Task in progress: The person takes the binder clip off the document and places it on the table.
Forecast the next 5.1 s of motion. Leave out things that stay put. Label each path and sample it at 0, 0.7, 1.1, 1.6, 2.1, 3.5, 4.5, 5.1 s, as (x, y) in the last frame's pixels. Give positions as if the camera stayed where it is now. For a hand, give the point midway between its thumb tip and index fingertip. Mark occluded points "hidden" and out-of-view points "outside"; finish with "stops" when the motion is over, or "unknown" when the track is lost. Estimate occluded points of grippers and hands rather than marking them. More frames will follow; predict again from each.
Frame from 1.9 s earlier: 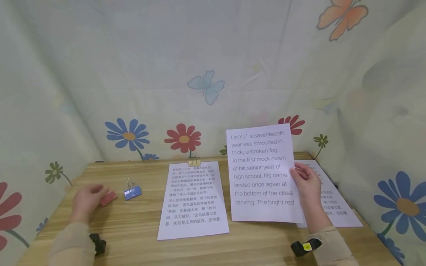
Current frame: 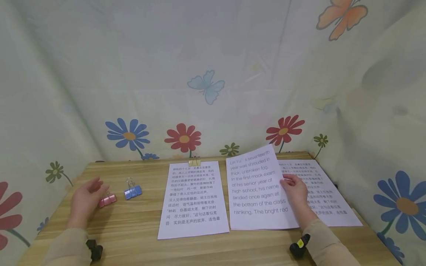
left hand: (102, 179) (116, 169) (126, 168) (140, 169) (157, 171) (184, 183) stops
right hand: (276, 176) (271, 179) (272, 181) (274, 181) (256, 178) (216, 179) (215, 183) (214, 182)

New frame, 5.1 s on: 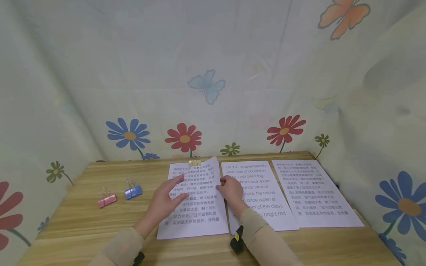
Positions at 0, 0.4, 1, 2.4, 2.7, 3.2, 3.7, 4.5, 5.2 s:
Chinese text document: (194, 197) (194, 197) (195, 196) (196, 184) (197, 181) (198, 180) (198, 183) (198, 184) (200, 180)
yellow binder clip: (194, 162) (192, 162) (191, 160) (189, 136) (191, 133) (195, 133) (196, 135) (197, 136) (188, 125)
left hand: (184, 184) (183, 183) (181, 182) (172, 132) (175, 126) (185, 119) (192, 122) (194, 127) (181, 114)
right hand: (214, 182) (211, 177) (213, 173) (220, 165) (222, 165) (224, 165) stops

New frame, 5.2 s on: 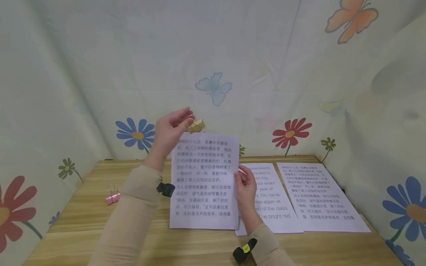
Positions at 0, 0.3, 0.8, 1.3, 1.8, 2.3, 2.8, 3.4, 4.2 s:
Chinese text document: (205, 180) (205, 177) (205, 176) (204, 179) (201, 183) (201, 183) (200, 187) (197, 191) (196, 194)
yellow binder clip: (196, 126) (188, 131) (173, 144) (156, 169) (137, 198) (129, 209) (128, 209) (132, 208) (132, 208)
left hand: (188, 115) (180, 120) (166, 133) (150, 158) (136, 183) (130, 194) (127, 193) (128, 184) (145, 182)
right hand: (231, 168) (232, 166) (231, 165) (231, 166) (228, 169) (228, 170) (225, 171) (221, 173) (219, 175)

